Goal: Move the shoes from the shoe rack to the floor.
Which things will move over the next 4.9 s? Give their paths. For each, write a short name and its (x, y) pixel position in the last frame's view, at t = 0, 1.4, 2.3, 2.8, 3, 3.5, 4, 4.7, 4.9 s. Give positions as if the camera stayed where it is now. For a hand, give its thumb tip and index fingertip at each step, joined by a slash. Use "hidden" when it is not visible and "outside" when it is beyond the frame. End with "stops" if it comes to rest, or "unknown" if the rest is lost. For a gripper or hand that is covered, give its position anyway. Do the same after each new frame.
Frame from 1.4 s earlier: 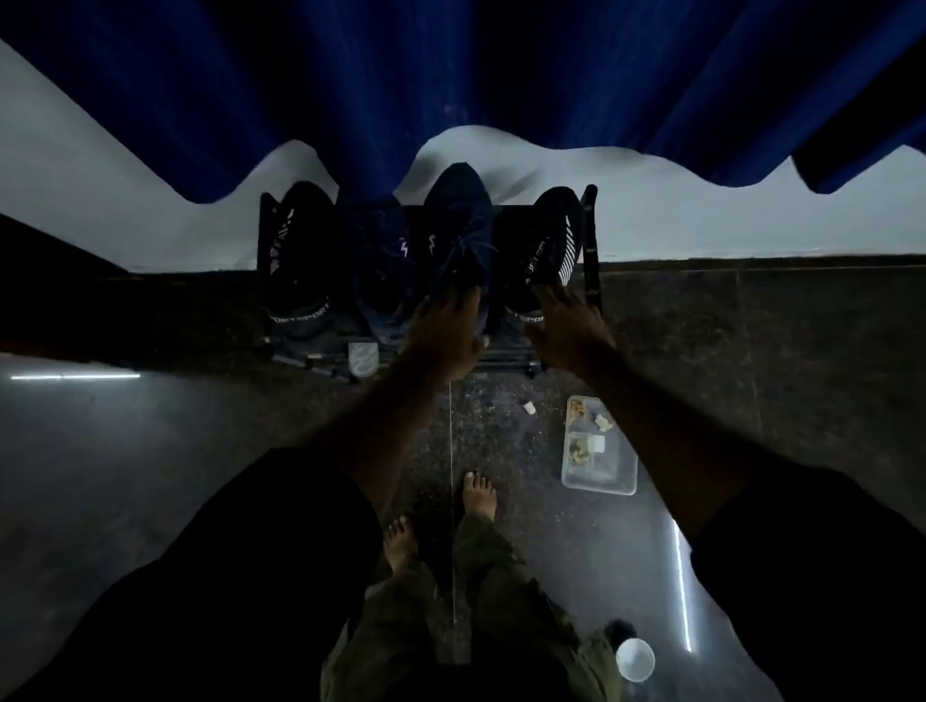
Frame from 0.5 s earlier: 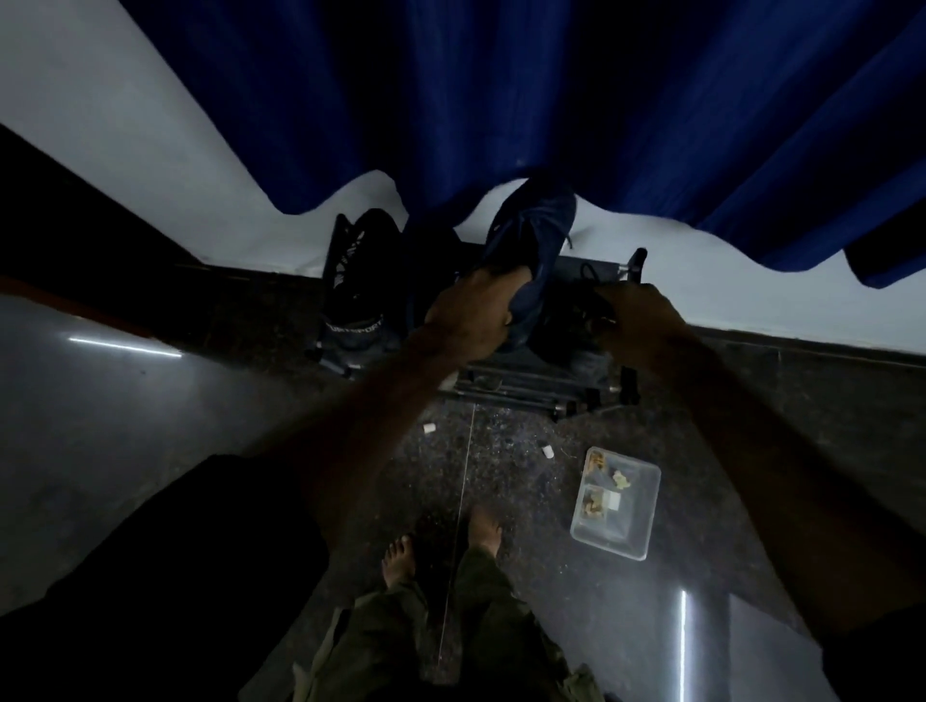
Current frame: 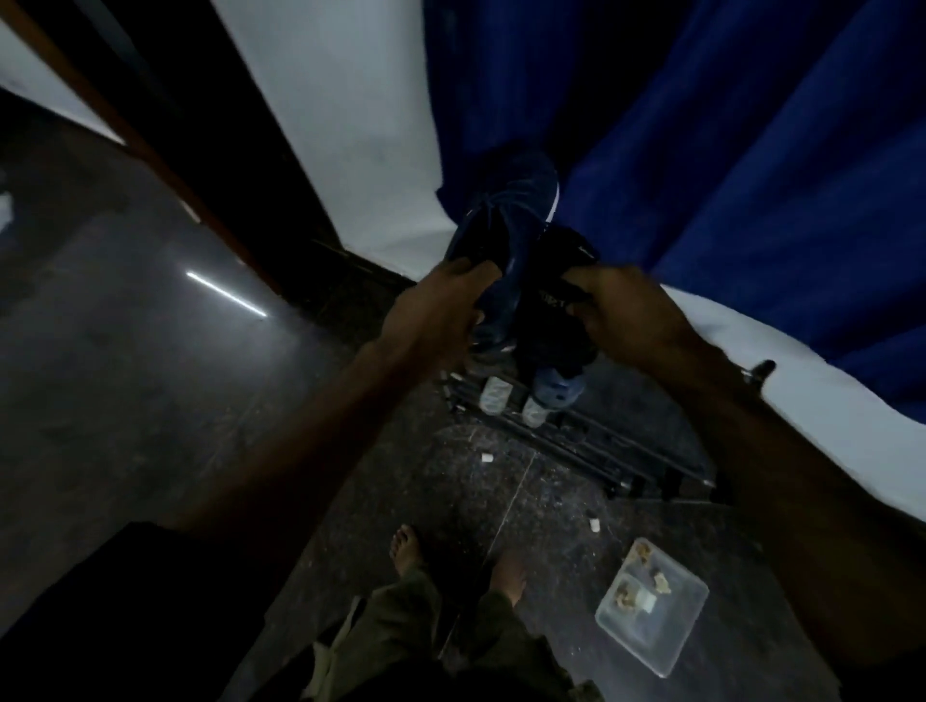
blue sneaker: (501, 243) (260, 411) (268, 444) stops
black sneaker with white stripes: (560, 300) (330, 393) (295, 416) stops
black sneaker with white stripes: (509, 300) (509, 300) (509, 300) (509, 300) (509, 300) (509, 300) (508, 305) (329, 316) (322, 361)
blue sneaker: (557, 385) (557, 385) (557, 385) (557, 385) (557, 385) (557, 385) (558, 339) (370, 328) (368, 369)
left hand: (480, 312)/(498, 283) (273, 430)/(263, 415) (294, 418)/(283, 398) (410, 355)/(405, 338) (476, 340)/(474, 313) (498, 372)/(508, 338) (489, 355)/(486, 339) (314, 354)/(312, 345) (320, 387)/(313, 384)
right hand: (580, 304)/(569, 308) (311, 399)/(306, 399) (310, 403)/(314, 396) (411, 357)/(411, 353) (477, 342)/(482, 332) (559, 399)/(564, 377) (555, 398)/(564, 372) (381, 390)/(384, 365) (386, 409)/(387, 402)

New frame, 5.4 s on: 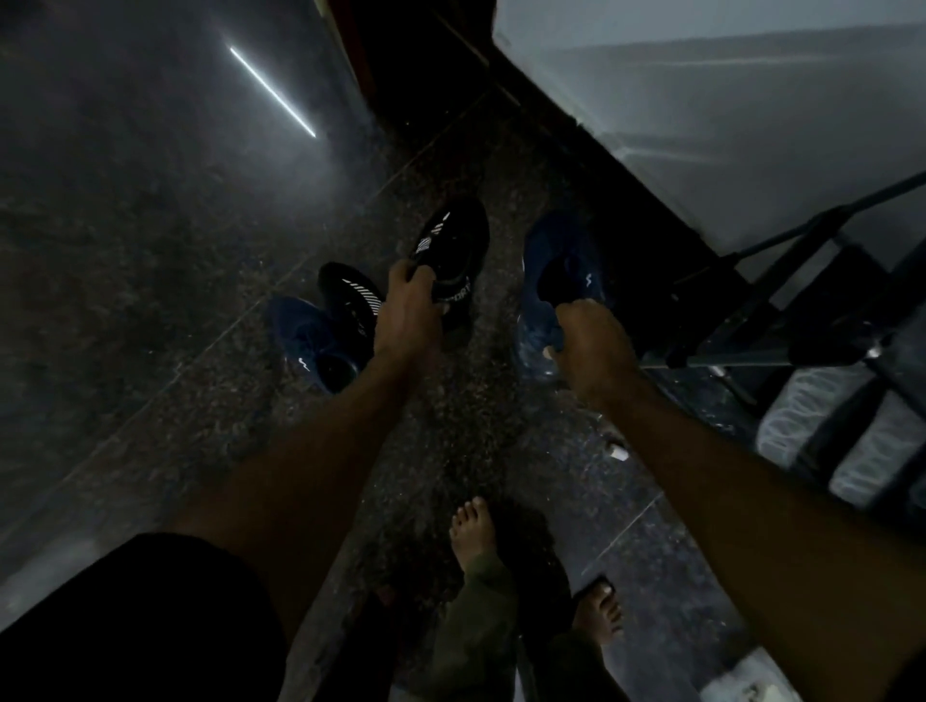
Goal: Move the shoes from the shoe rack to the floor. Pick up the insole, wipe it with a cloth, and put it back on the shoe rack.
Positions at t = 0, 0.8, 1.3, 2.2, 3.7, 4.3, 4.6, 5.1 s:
blue sneaker: (557, 294) (516, 332) stops
left hand: (440, 304)/(433, 283) (505, 336)/(491, 281) (832, 256)/(868, 112) outside (842, 689)/(864, 611) (908, 649)/outside (882, 692)/(922, 628) outside
right hand: (558, 344)/(563, 338) (548, 353)/(558, 343) outside outside outside (898, 694)/(889, 680) outside outside

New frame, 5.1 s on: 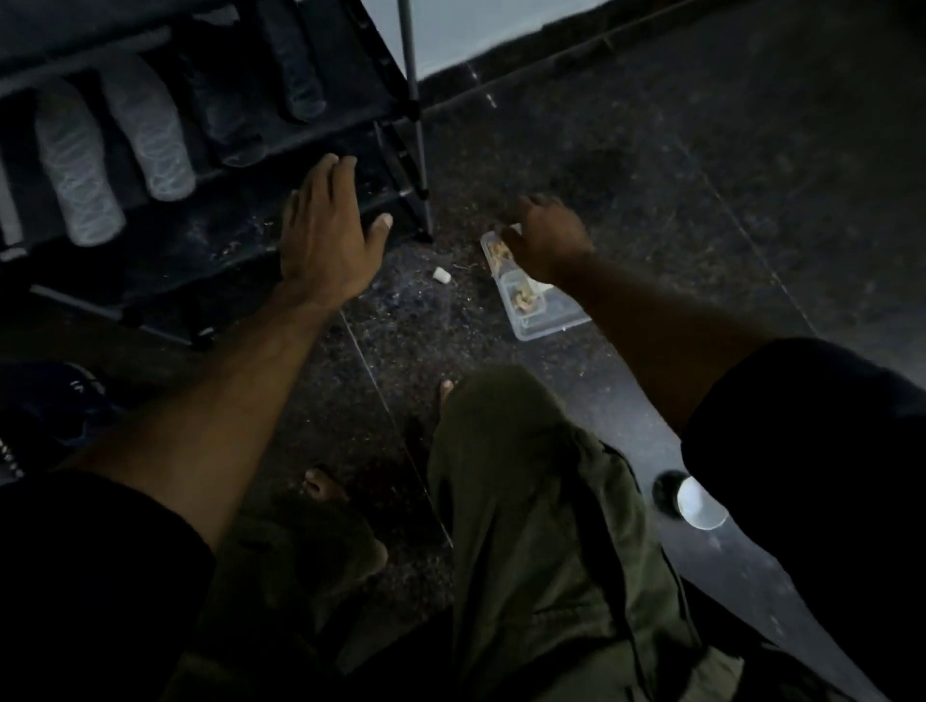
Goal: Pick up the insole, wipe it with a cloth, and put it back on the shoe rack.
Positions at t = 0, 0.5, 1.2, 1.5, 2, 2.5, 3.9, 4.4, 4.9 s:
small crumpled pinkish cloth: (525, 297) (525, 297) (525, 297) (522, 288) (504, 280) (381, 223) (367, 163) (367, 155) (324, 151)
black insole: (291, 61) (291, 61) (291, 61) (291, 61) (291, 61) (291, 61) (291, 61) (293, 58) (243, 144)
left hand: (384, 215)/(343, 156) (426, 236)/(401, 190) (433, 276)/(416, 237) (425, 279)/(410, 242) (422, 276)/(405, 242) (381, 224)/(380, 233) (289, 82)/(268, 95) (293, 90)/(287, 97) (262, 203)/(257, 205)
right hand: (503, 226)/(513, 208) (545, 275)/(551, 267) (530, 312)/(529, 303) (523, 312)/(522, 299) (495, 269)/(503, 276) (387, 220)/(383, 229) (367, 168)/(366, 166) (369, 160)/(366, 158) (326, 158)/(317, 152)

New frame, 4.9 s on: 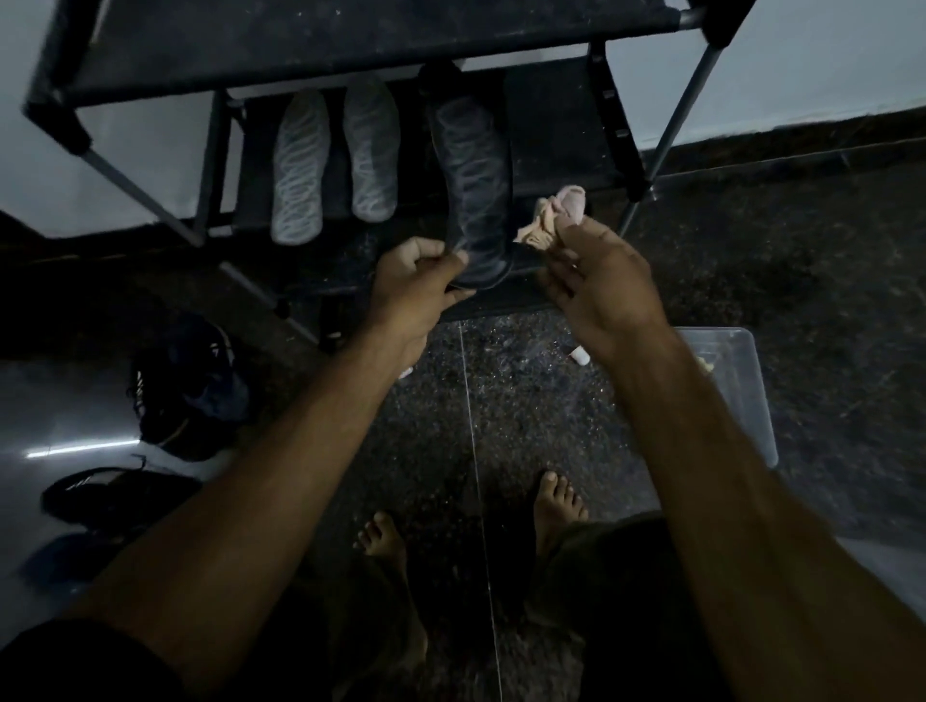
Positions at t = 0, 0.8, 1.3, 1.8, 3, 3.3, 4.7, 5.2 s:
small crumpled pinkish cloth: (551, 217) (351, 460) (370, 427) (223, 347) (298, 232) (278, 274) (282, 333) (303, 298)
black insole: (473, 191) (334, 422) (329, 412) (322, 451) (348, 451) (344, 462) (319, 429) (317, 429)
left hand: (464, 253)/(459, 254) (176, 342)/(312, 326) (185, 307)/(324, 285) (194, 312)/(330, 304) (240, 318)/(338, 309) (246, 322)/(337, 308) (202, 308)/(318, 305) (205, 310)/(296, 308)
right hand: (555, 227)/(548, 218) (348, 483)/(351, 453) (370, 435)/(364, 420) (172, 369)/(232, 331) (282, 238)/(300, 229) (282, 290)/(281, 273) (285, 345)/(287, 325) (311, 313)/(317, 300)

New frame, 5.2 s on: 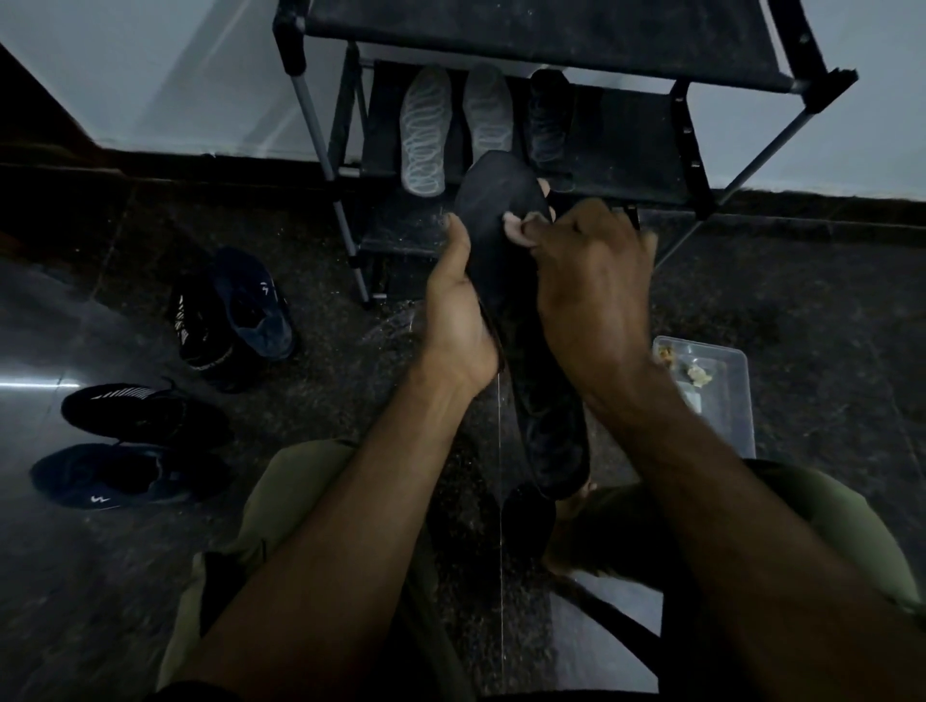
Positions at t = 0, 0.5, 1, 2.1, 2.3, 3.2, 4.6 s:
small crumpled pinkish cloth: (521, 227) (512, 213) (508, 208) (515, 192) (493, 187) (490, 222) (492, 220)
black insole: (527, 326) (530, 331) (524, 331) (542, 354) (533, 344) (513, 335) (509, 325)
left hand: (459, 218)/(552, 227) (462, 226)/(538, 231) (460, 229)/(533, 226) (484, 234)/(547, 236) (482, 235)/(543, 235) (459, 231)/(528, 235) (446, 229)/(522, 231)
right hand: (543, 236)/(536, 230) (521, 206)/(516, 213) (512, 217)/(526, 184) (537, 198)/(550, 152) (523, 195)/(530, 147) (500, 221)/(523, 190) (502, 229)/(524, 175)

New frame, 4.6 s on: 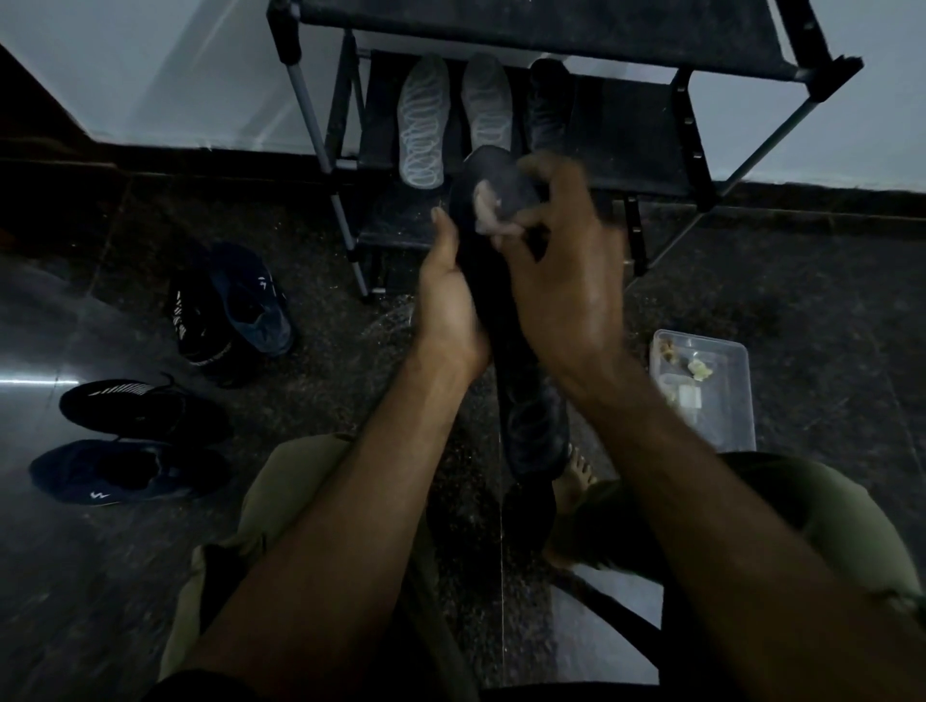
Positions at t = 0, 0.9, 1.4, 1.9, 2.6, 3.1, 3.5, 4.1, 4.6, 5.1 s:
small crumpled pinkish cloth: (492, 211) (470, 196) (488, 253) (508, 210) (529, 227) (525, 210) (539, 214) (483, 262) (486, 246) (517, 217)
black insole: (509, 318) (525, 332) (512, 323) (524, 319) (512, 314) (511, 269) (511, 264) (503, 271) (510, 278) (522, 276)
left hand: (446, 221)/(522, 222) (471, 218)/(536, 219) (442, 216)/(524, 226) (451, 219)/(537, 227) (433, 213)/(511, 215) (460, 213)/(539, 204) (453, 212)/(533, 205) (447, 213)/(528, 216) (465, 216)/(546, 224) (464, 219)/(542, 214)
right hand: (503, 220)/(524, 165) (486, 209)/(499, 150) (496, 261)/(519, 210) (525, 218)/(547, 174) (528, 240)/(556, 206) (525, 232)/(536, 200) (539, 221)/(555, 196) (492, 265)/(502, 242) (502, 249)/(512, 210) (520, 221)/(538, 197)

